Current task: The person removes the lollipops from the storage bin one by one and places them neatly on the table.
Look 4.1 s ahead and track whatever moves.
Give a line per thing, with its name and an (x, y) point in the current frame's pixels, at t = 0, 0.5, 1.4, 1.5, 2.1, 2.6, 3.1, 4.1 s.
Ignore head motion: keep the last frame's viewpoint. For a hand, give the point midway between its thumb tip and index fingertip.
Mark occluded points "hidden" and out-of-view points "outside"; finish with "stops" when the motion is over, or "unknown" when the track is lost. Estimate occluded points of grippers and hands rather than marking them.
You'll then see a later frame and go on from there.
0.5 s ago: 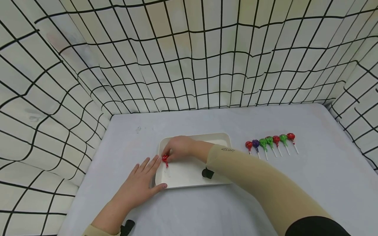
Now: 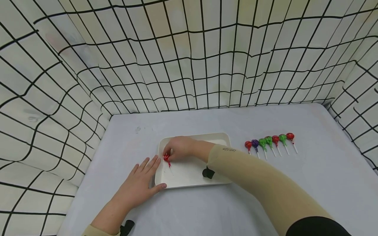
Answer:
red lollipop with white stick: (167, 160) (171, 153) (193, 139) (198, 137) (239, 135) (282, 135) (304, 135) (301, 137)
right hand: (159, 158) (163, 152) (185, 137) (190, 135) (231, 133) (274, 134) (295, 133) (290, 132)

